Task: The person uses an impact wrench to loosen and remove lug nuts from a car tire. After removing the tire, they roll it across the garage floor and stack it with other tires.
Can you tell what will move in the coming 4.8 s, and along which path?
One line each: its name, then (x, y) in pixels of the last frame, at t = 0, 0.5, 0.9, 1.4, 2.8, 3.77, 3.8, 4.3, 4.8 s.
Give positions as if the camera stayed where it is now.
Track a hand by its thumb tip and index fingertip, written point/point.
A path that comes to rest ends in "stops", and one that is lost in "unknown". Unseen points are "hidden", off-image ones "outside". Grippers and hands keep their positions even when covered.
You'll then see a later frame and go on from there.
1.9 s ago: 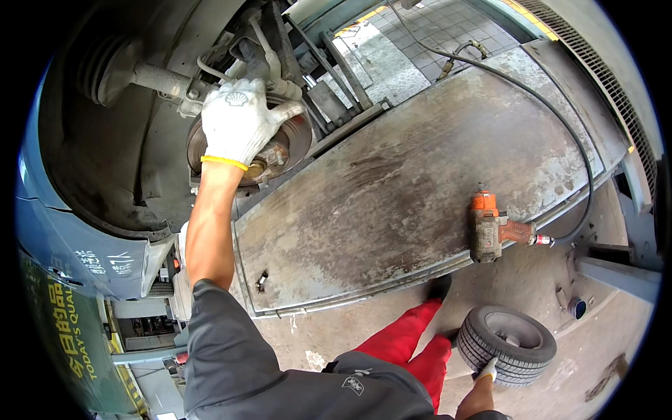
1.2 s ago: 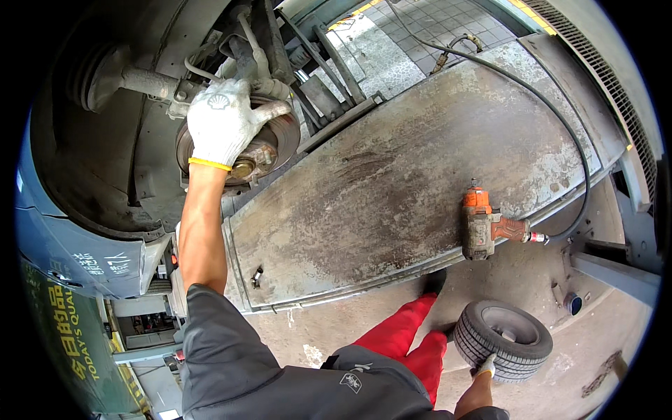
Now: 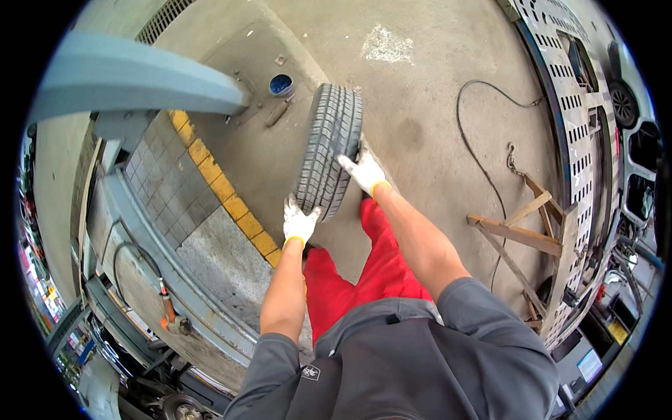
car wheel with black tire and silver rim: (330, 151) (347, 103) (379, 76) (398, 42) outside outside outside outside (140, 8)
left hand: (316, 210)/(289, 196) (326, 134)/(305, 128) (349, 103)/(335, 106) (371, 52)/(348, 53) outside/(337, 15) outside outside (168, 24)/(174, 32) (124, 116)/(129, 123)
right hand: (337, 159)/(366, 148) (341, 164)/(368, 156) (412, 96)/(430, 106) (435, 28)/(430, 39) outside outside outside outside outside

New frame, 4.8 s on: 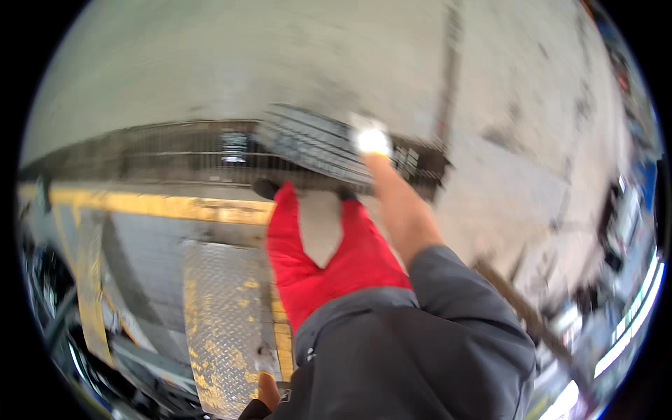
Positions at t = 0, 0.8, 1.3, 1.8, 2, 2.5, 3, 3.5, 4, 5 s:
car wheel with black tire and silver rim: (318, 145) (224, 58) (155, 54) (100, 70) (97, 71) (73, 92) (64, 104) (55, 114) (48, 121) (45, 128)
left hand: (264, 346)/(264, 347) (146, 247)/(152, 251) (110, 249)/(116, 251) (59, 208)/(64, 211) (49, 203)/(55, 205) (54, 213)/(58, 214) (42, 202)/(47, 205) (41, 199)/(46, 202) (40, 200)/(44, 192) (58, 191)/(62, 202)
right hand: (344, 113)/(357, 110) (242, 27)/(270, 25) (165, 18)/(185, 9) (93, 48)/(106, 41) (97, 43)/(110, 37) (69, 73)/(79, 66) (58, 97)/(65, 88) (49, 110)/(55, 101) (43, 114)/(47, 106) unknown

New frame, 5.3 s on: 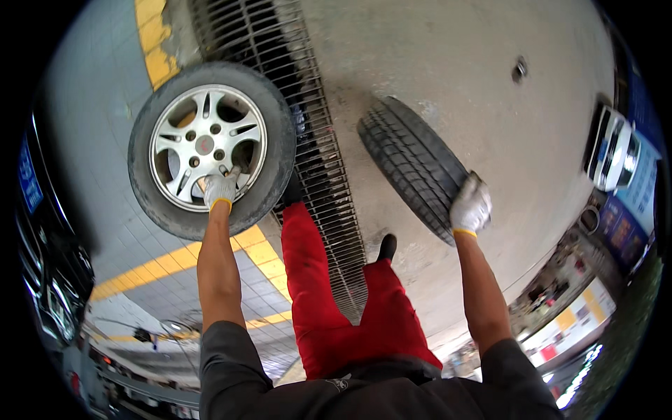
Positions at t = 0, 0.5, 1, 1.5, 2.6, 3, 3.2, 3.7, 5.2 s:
car wheel with black tire and silver rim: (417, 168) (455, 187) (476, 188) (482, 193) (492, 191) (498, 175) (498, 168) (488, 164) (462, 159)
car wheel with black tire and silver rim: (211, 149) (244, 145) (286, 121) (347, 83) (430, 135) (422, 118) (428, 121) (426, 129) (399, 125)
left hand: (236, 169)/(214, 179) (257, 134)/(234, 118) (305, 146)/(282, 129) (359, 117)/(349, 108) (455, 132)/(411, 108) (459, 95)/(398, 93) (454, 101)/(391, 102) (444, 104)/(392, 111) (418, 116)/(362, 95)
right hand: (474, 178)/(475, 176) (452, 175)/(459, 171) (462, 191)/(467, 181) (458, 213)/(465, 203) (474, 196)/(498, 181) (496, 160)/(508, 145) (499, 149)/(505, 133) (506, 117)/(512, 105) (497, 159)/(505, 157)

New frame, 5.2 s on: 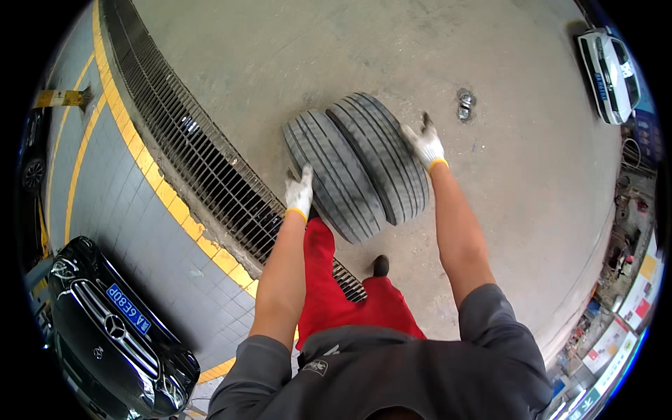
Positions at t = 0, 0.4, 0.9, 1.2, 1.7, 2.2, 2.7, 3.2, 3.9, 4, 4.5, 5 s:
car wheel with black tire and silver rim: (382, 155) (356, 111) (301, 47) (294, 35) outside outside outside outside outside outside outside outside
car wheel with black tire and silver rim: (333, 176) (306, 128) (260, 70) (254, 56) (224, 7) outside outside outside outside outside outside outside
left hand: (306, 166)/(289, 181) (312, 185)/(288, 191) (250, 111)/(236, 121) (206, 182)/(204, 203) (150, 90)/(150, 105) (162, 131)/(165, 152) (158, 81)/(161, 91) (149, 0)/(148, 12) (166, 21)/(170, 30) (170, 15)/(173, 25) outside/(169, 1) outside
right hand: (397, 126)/(422, 115) (369, 156)/(405, 155) (338, 53)/(347, 62) (383, 139)/(390, 153) (271, 22)/(284, 29) (274, 3)/(286, 9) outside outside outside outside outside outside

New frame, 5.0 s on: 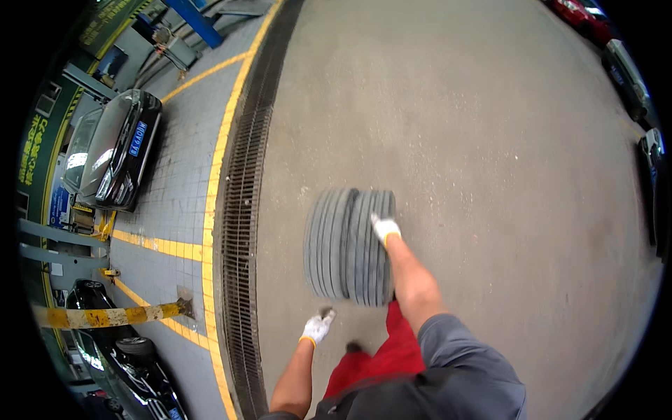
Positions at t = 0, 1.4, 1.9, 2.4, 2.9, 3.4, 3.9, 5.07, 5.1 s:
car wheel with black tire and silver rim: (374, 247) (374, 119) (379, 75) (366, 62) (356, 53) (360, 16) (353, 17) outside outside
car wheel with black tire and silver rim: (330, 244) (340, 119) (347, 81) (339, 61) (330, 52) (339, 16) (333, 16) outside outside
left hand: (333, 316)/(325, 317) (370, 148)/(355, 168) (370, 58)/(370, 77) (365, 73)/(370, 89) (357, 62)/(361, 77) outside/(367, 11) (368, 32)/(366, 42) outside outside
right hand: (373, 220)/(394, 220) (519, 137)/(522, 142) (519, 107)/(525, 114) (490, 79)/(494, 87) (476, 34)/(479, 39) (468, 23)/(473, 29) (440, 18)/(444, 23) outside/(401, 3) outside/(397, 2)

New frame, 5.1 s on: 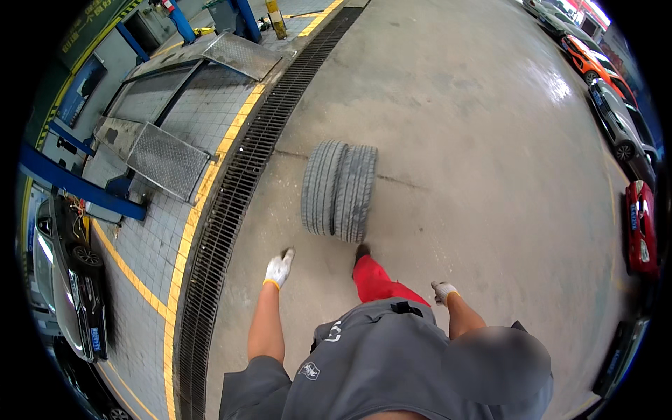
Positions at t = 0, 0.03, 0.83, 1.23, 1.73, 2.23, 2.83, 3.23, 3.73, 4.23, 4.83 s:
car wheel with black tire and silver rim: (356, 193) (361, 185) (391, 112) (391, 89) (391, 63) (394, 49) (400, 43) (399, 31) (398, 25) (395, 7) (399, 5)
car wheel with black tire and silver rim: (322, 188) (327, 178) (362, 112) (363, 88) (368, 62) (373, 51) (379, 43) (381, 33) (381, 26) (382, 7) (385, 5)
left hand: (292, 251)/(288, 254) (289, 252)/(285, 255) (262, 220)/(259, 228) (247, 107)/(245, 115) (263, 141)/(261, 147) (277, 64)/(270, 73) (301, 38)/(296, 45) (300, 30)/(294, 37) (310, 2)/(306, 7) outside/(316, 3) outside
right hand: (430, 284)/(433, 290) (427, 277)/(429, 283) (376, 176)/(387, 179) (374, 151)/(384, 161) (360, 93)/(371, 101) (367, 68)/(378, 78) (379, 40)/(371, 47) (370, 30)/(367, 38) (383, 27)/(377, 35) (379, 3)/(384, 10) (390, 0)/(389, 7)

